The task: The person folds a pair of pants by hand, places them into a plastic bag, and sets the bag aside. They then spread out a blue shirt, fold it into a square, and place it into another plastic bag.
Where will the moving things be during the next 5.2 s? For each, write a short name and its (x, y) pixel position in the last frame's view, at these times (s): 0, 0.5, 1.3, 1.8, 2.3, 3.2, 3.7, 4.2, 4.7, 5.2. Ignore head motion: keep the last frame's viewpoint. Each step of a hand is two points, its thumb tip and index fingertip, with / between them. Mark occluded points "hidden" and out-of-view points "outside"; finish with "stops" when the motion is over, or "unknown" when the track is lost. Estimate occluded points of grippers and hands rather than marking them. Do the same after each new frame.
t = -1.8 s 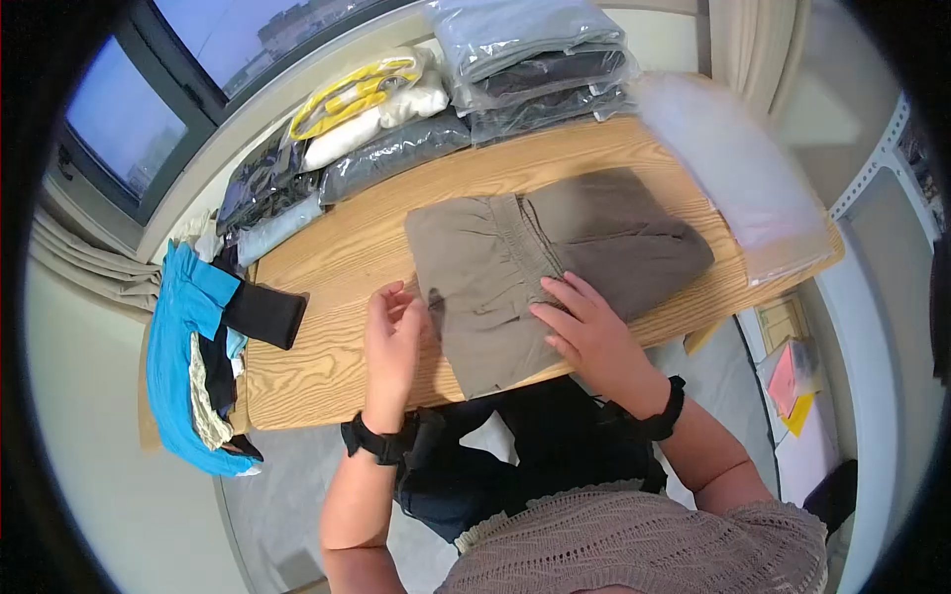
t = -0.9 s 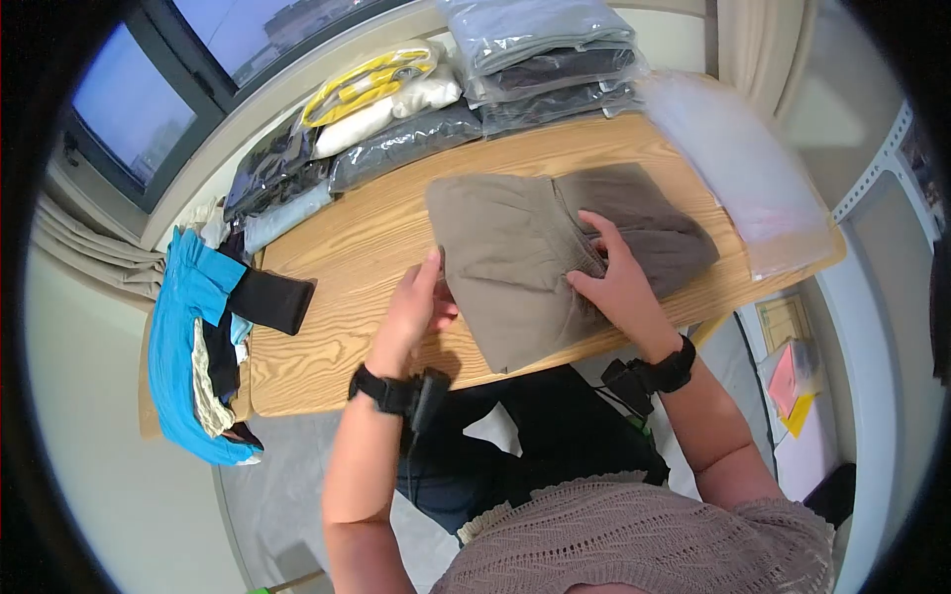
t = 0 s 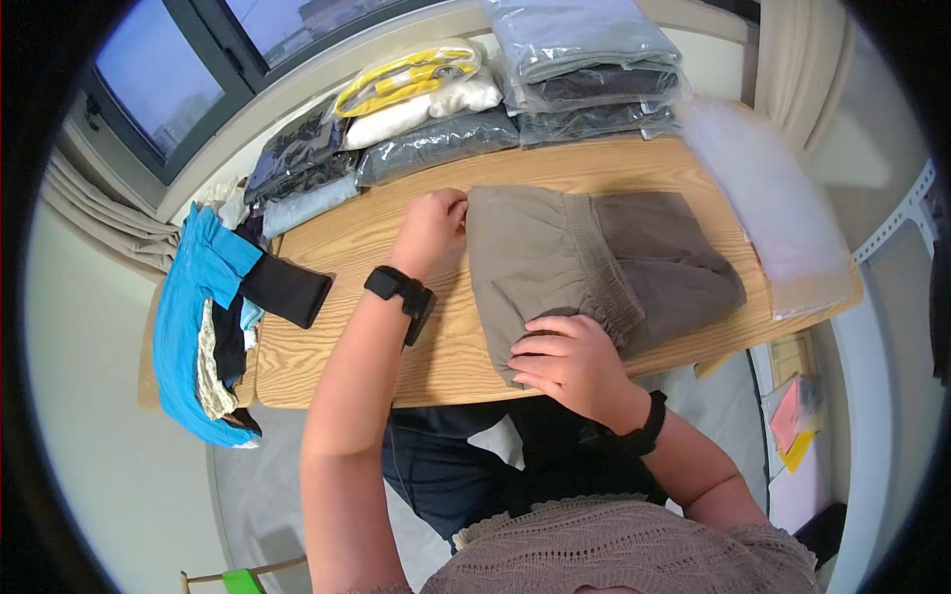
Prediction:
taupe pants: (594, 275) (597, 280) (613, 266) (655, 260) (613, 280) (601, 257) (602, 216) stops
clear plastic bag: hidden hidden hidden hidden hidden hidden (782, 189) (760, 183) (769, 191) (772, 191)
left hand: (466, 203)/(470, 204) (471, 202)/(467, 203) (575, 219)/(560, 206) (677, 280)/(685, 240) (646, 330)/(653, 285) (555, 283)/(562, 232) (584, 391)/(596, 324) (721, 302)/(736, 258) (750, 218)/(737, 217) (778, 180)/(764, 185)
right hand: (521, 381)/(519, 364) (530, 397)/(527, 382) (572, 378)/(611, 294) (711, 299)/(672, 284) (739, 324)/(724, 294) (652, 349)/(651, 304) (761, 249)/(773, 228) (798, 222)/(785, 223) (806, 229)/(791, 224) (822, 226)/(811, 214)

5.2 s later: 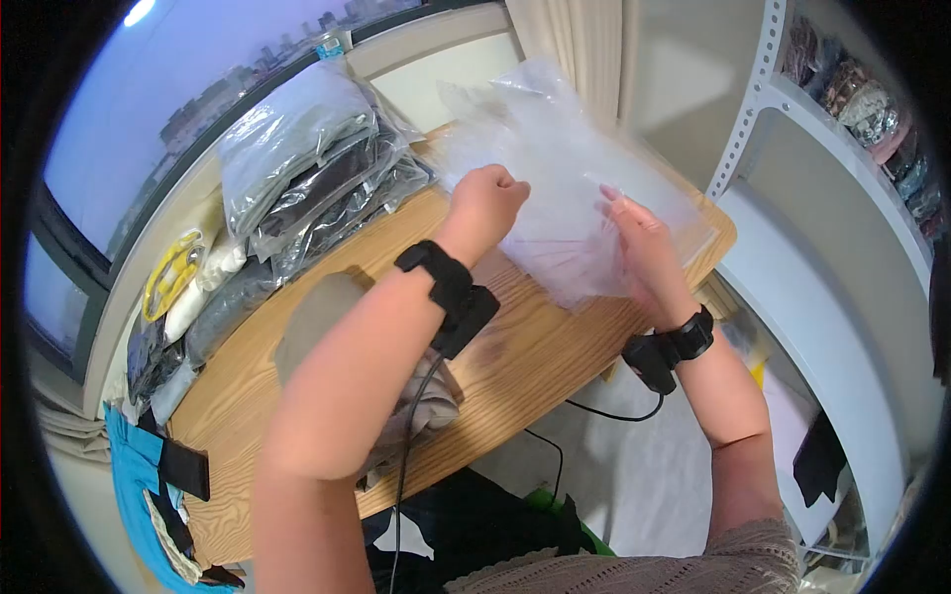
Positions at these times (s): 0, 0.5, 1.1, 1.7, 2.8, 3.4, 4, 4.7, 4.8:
taupe pants: (327, 319) (327, 319) (347, 374) (337, 398) (443, 403) (441, 464) (438, 460) (484, 462) (472, 472)
clear plastic bag: (542, 193) (368, 310) (310, 424) (334, 482) (295, 465) stops
left hand: (523, 187)/(510, 203) (211, 387)/(231, 392) (237, 556)/(238, 552) (279, 573)/(263, 545) (271, 562)/(244, 542) outside (449, 523)/(465, 500) (348, 593)/(321, 559) (346, 583)/(313, 549)
right hand: (614, 205)/(599, 194) (581, 198)/(569, 197) (381, 350)/(404, 347) (336, 381)/(364, 374) (533, 424)/(524, 432) (495, 515)/(486, 476) (531, 453)/(489, 433) (581, 481)/(554, 445) (578, 493)/(548, 457)

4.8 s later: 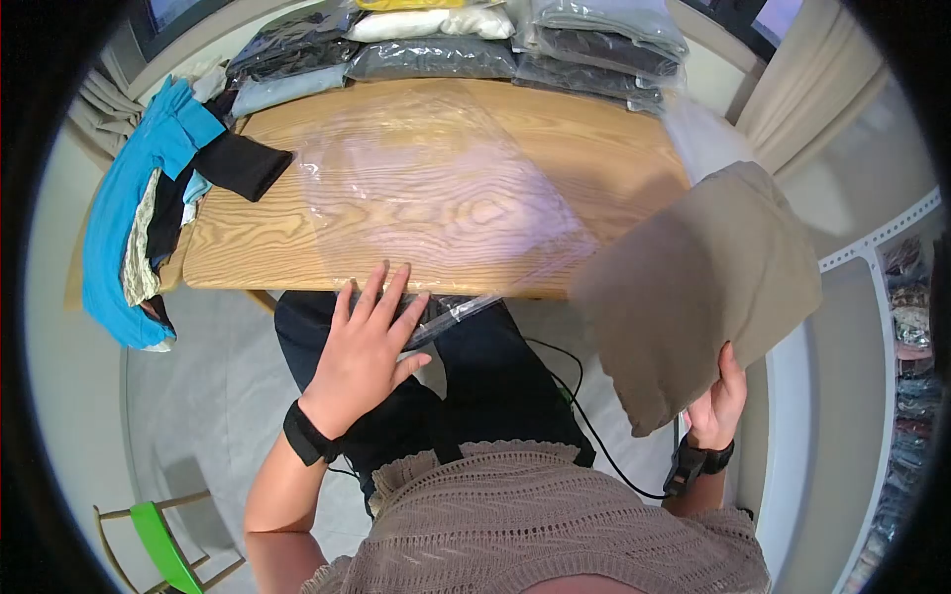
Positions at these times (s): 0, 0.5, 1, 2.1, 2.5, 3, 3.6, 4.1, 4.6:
taupe pants: (695, 290) (521, 344) (521, 284) (474, 247) (428, 210) (420, 239) (411, 240) (419, 230) (397, 225)
clear plastic bag: (434, 208) (436, 170) (419, 173) (392, 201) (384, 181) (383, 195) (382, 209) (365, 202) (350, 208)
left hand: (422, 363)/(424, 299) (416, 283)/(427, 219) (400, 304)/(426, 238) (506, 358)/(500, 324) (499, 324)/(474, 289) (480, 363)/(463, 328) (472, 356)/(459, 335) (366, 304)/(365, 268) (365, 337)/(368, 304)
right hand: (733, 347)/(718, 318) (592, 354)/(566, 336) (577, 282)/(552, 275) (517, 280)/(494, 261) (460, 272)/(444, 253) (467, 258)/(433, 264) (461, 317)/(436, 297) (444, 275)/(416, 270) (420, 267)/(401, 264)

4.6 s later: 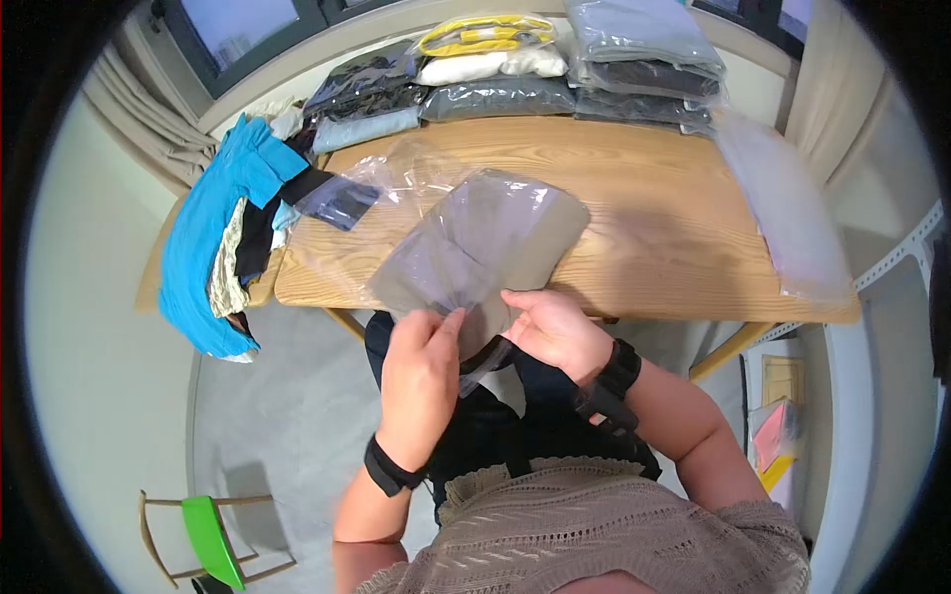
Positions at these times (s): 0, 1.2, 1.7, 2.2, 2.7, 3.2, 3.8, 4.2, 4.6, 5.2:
taupe pants: (481, 252) (495, 236) (565, 235) (573, 235) (530, 203) (524, 228) (525, 227) (630, 255) (693, 354) (612, 199)
clear plastic bag: (438, 238) (476, 229) (551, 223) (558, 217) (518, 189) (519, 231) (525, 232) (632, 210) (692, 262) (607, 226)
left hand: (455, 346)/(459, 317) (581, 356)/(583, 329) (575, 383)/(582, 341) (546, 287)/(562, 243) (530, 284)/(544, 239) (417, 312)/(404, 297) (402, 271)/(399, 302) (390, 76)/(342, 134) outside (414, 228)/(399, 259)
right hand: (503, 289)/(485, 286) (509, 300)/(499, 283) (549, 309)/(544, 290) (576, 264)/(551, 252) (543, 241)/(524, 233) (555, 332)/(541, 318) (640, 231)/(642, 243) (826, 136)/(829, 172) unknown

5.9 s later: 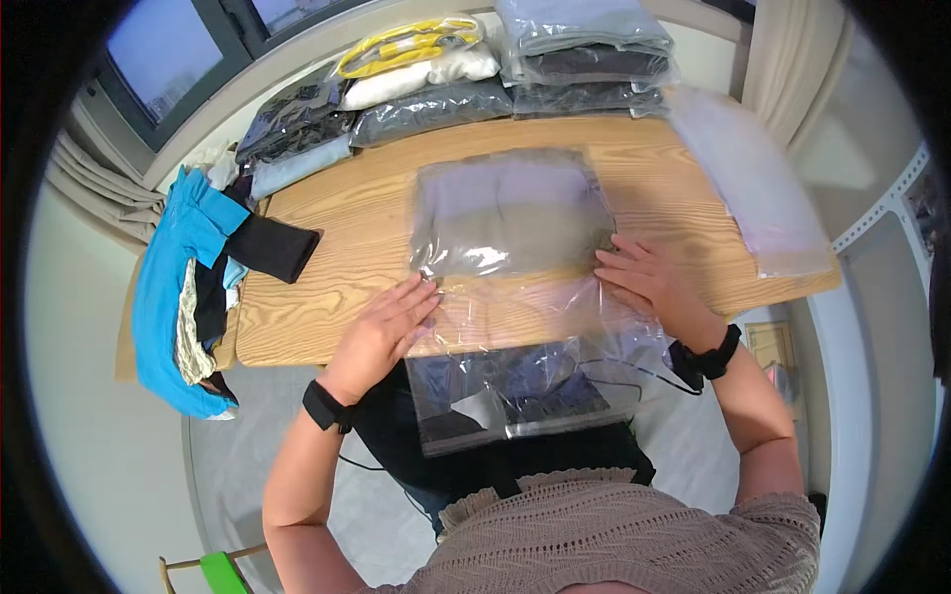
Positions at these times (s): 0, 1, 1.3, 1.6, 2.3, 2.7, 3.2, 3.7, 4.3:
taupe pants: (513, 212) (492, 213) (494, 227) (496, 231) (480, 212) stops
clear plastic bag: (520, 290) (492, 220) (494, 227) (499, 231) (480, 212) stops
left hand: (424, 332)/(437, 298) (402, 295)/(416, 312) (385, 272)/(407, 307) (391, 272)/(403, 306) (470, 243)/(468, 190) (464, 266)/(456, 204) unknown
right hand: (623, 293)/(601, 271) (630, 248)/(622, 262) (625, 237)/(623, 269) (633, 211)/(631, 216) (488, 250)/(484, 210) (517, 237)/(497, 199) unknown

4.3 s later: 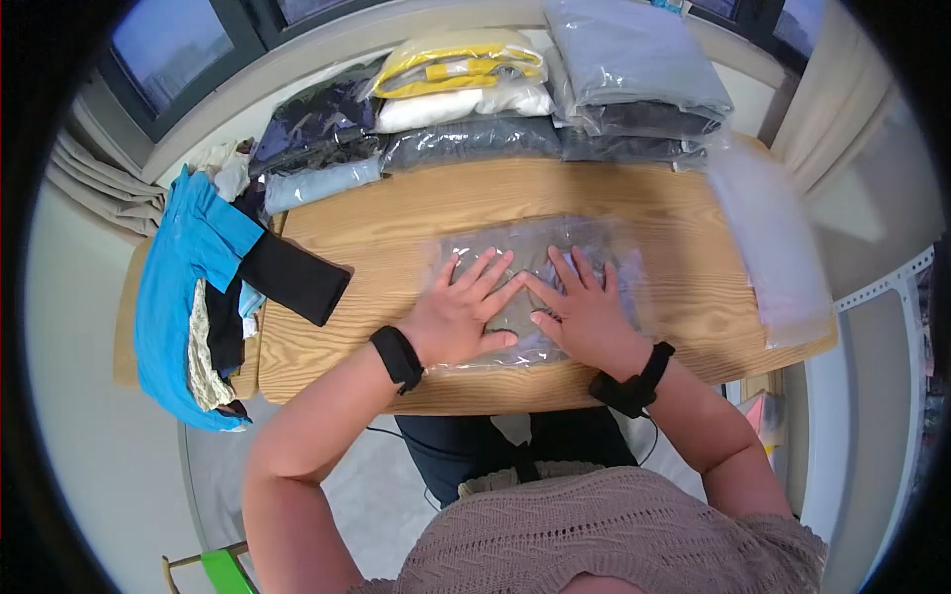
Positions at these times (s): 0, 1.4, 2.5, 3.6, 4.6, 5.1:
taupe pants: (532, 290) (537, 282) (536, 279) (516, 247) (495, 277) (440, 296)
clear plastic bag: (532, 290) (537, 282) (536, 279) (516, 247) (495, 277) (443, 295)
left hand: (514, 339)/(524, 275) (465, 362)/(470, 324) (454, 350)/(474, 319) (425, 289)/(415, 295) (408, 323)/(406, 316) (328, 354)/(365, 346)
right hand: (541, 318)/(530, 280) (636, 347)/(628, 306) (626, 345)/(624, 294) (598, 272)/(593, 248) (609, 298)/(582, 289) (490, 304)/(475, 308)

